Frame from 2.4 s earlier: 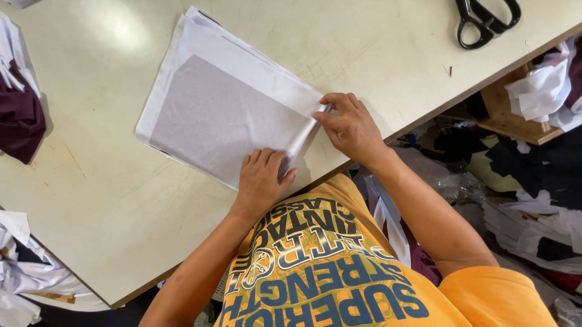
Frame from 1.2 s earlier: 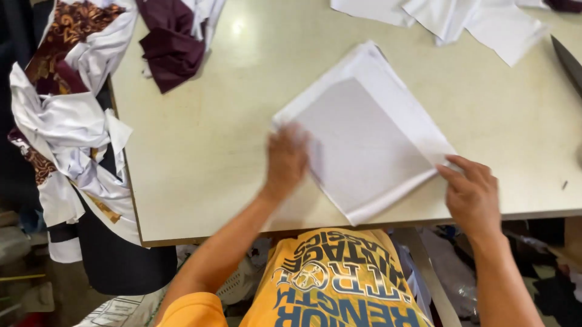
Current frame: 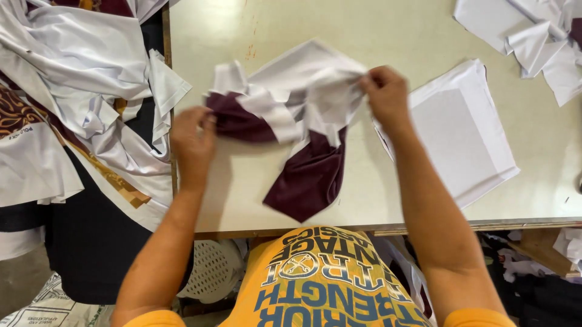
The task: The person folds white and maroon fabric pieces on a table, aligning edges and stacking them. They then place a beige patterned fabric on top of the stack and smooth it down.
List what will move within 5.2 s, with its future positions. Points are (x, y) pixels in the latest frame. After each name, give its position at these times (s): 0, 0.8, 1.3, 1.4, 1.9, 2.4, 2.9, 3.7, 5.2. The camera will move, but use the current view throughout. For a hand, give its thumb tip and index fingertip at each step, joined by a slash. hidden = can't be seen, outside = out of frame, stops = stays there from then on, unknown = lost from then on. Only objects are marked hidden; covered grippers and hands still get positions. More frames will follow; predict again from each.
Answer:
white and maroon fabric piece: (314, 159) (316, 153) (315, 157) (316, 161) (407, 134) (449, 122) (269, 60) (289, 172) (299, 160)
white and maroon fabric piece: (264, 100) (267, 29) (240, 34) stops
left hand: (220, 121)/(220, 117) (280, 73)/(276, 52) (314, 122)/(308, 120) (327, 126)/(320, 124) (338, 118)/(343, 86) (303, 109)/(295, 83) (79, 175)/(72, 141) (303, 287)/(301, 287) (308, 92)/(308, 95)
right hand: (360, 82)/(362, 80) (310, 195)/(309, 184) (334, 148)/(343, 137) (317, 148)/(331, 124) (491, 66)/(495, 90) outside (506, 54)/(530, 45) (332, 251)/(332, 246) (351, 190)/(360, 165)

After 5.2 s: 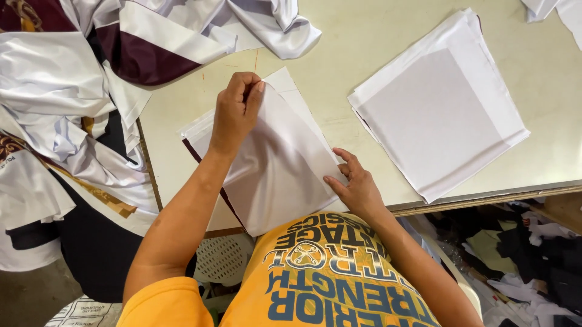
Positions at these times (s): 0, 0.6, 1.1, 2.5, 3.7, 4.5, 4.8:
white and maroon fabric piece: (268, 154) (275, 153) (274, 150) (301, 100) (423, 115) (424, 108) (426, 109)
left hand: (258, 84)/(260, 87) (278, 66)/(271, 77) (279, 61)/(271, 68) (224, 43)/(230, 40) (435, 27)/(435, 27) (440, 193)/(430, 188) (443, 194)/(431, 190)
right hand: (328, 179)/(337, 150) (335, 185)/(348, 158) (342, 187)/(356, 161) (430, 230)/(433, 225) (533, 134)/(529, 132) (526, 136)/(530, 129) (526, 138)/(531, 130)

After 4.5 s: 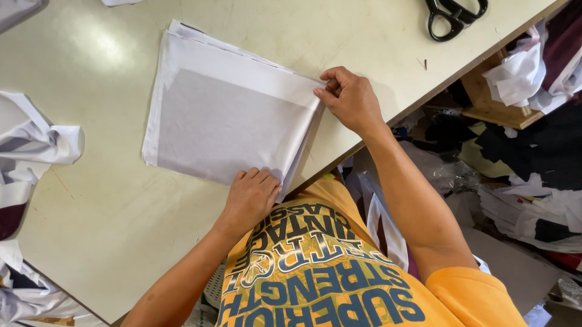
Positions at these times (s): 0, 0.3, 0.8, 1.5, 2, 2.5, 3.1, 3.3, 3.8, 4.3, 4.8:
stack of folded white fabric: (232, 109) (232, 109) (232, 109) (236, 114) (240, 115) (244, 105) stops
white and maroon fabric piece: (232, 114) (233, 113) (235, 114) (239, 115) (247, 111) (244, 105) stops
white and maroon fabric piece: (27, 154) (27, 154) (27, 154) (27, 154) (17, 160) (100, 218) (101, 232) (89, 260) (95, 262) (128, 217) (104, 203)
left hand: (281, 188)/(274, 187) (282, 189)/(274, 189) (280, 191)/(271, 187) (272, 190)/(284, 182) (55, 176)/(29, 168) (95, 261)/(95, 259) outside/(3, 306) outside outside (49, 230)/(30, 222) (3, 187)/outside
right hand: (321, 94)/(323, 82) (321, 96)/(323, 83) (324, 97)/(325, 83) (332, 133)/(314, 131) (259, 154)/(246, 154) (130, 234)/(112, 233) (171, 260)/(144, 243) (185, 268)/(152, 250) (184, 258)/(189, 265) (232, 227)/(234, 229) (202, 211)/(212, 232)

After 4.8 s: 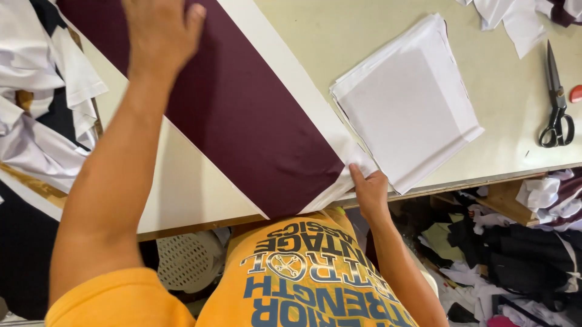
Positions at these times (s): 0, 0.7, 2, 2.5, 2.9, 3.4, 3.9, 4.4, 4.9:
white and maroon fabric piece: (236, 100) (286, 170) (228, 46) (233, 34) (254, 28) (250, 70) (257, 57) (254, 60) (281, 15)
left hand: (198, 12)/outside (309, 249)/(304, 247) (251, 29)/(246, 36) (265, 32)/(253, 22) (253, 40)/(254, 43) (243, 18)/(245, 3) outside (270, 48)/(262, 41) (270, 84)/(274, 79)
right hand: (352, 164)/(364, 187) (378, 202)/(379, 206) (308, 68)/(314, 50) (294, 89)/(306, 64) (285, 77)/(302, 33) (290, 142)/(291, 127) (296, 157)/(296, 142) (302, 147)/(305, 129) (290, 115)/(312, 62)

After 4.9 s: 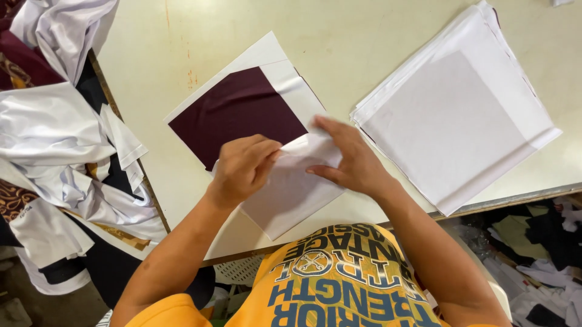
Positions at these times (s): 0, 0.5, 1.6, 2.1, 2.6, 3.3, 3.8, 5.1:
white and maroon fabric piece: (264, 132) (262, 130) (270, 124) (269, 149) (263, 175) (487, 156) (484, 126) (473, 125)
left hand: (279, 152)/(284, 144) (263, 63)/(246, 60) (256, 39)/(244, 23) (217, 84)/(214, 86) (166, 154)/(172, 187) (442, 57)/(442, 56) (465, 28)/(464, 28) (461, 29)/(463, 14)
right hand: (306, 168)/(322, 116) (330, 159)/(335, 139) (348, 155)/(359, 133) (341, 153)/(350, 150) (421, 245)/(422, 241) (565, 182)/(568, 180) (562, 141)/(559, 136) (533, 170)/(547, 156)

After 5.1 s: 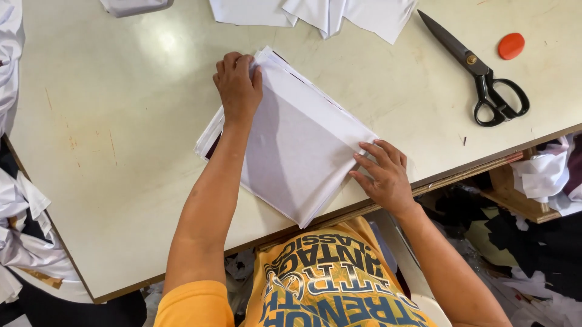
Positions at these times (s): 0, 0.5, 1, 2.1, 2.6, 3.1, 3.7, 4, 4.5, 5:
stack of folded white fabric: (286, 138) (286, 138) (289, 133) (199, 146) (197, 147) (190, 141) stops
white and maroon fabric piece: (286, 141) (288, 139) (292, 135) (198, 148) (195, 148) (187, 142) (193, 146) stops
left hand: (256, 68)/(249, 58) (252, 62)/(254, 65) (268, 66)/(261, 63) (200, 139)/(190, 115) (183, 127)/(173, 108) (247, 208)/(247, 194) (245, 198)/(242, 198) stops
right hand: (351, 172)/(355, 157) (351, 175)/(356, 158) (351, 175)/(355, 155) (266, 200)/(264, 168) (266, 195)/(265, 167) (274, 188)/(268, 159) (272, 165)/(271, 162) (267, 164)/(267, 161) (273, 166)/(269, 163) (280, 162)/(276, 160)

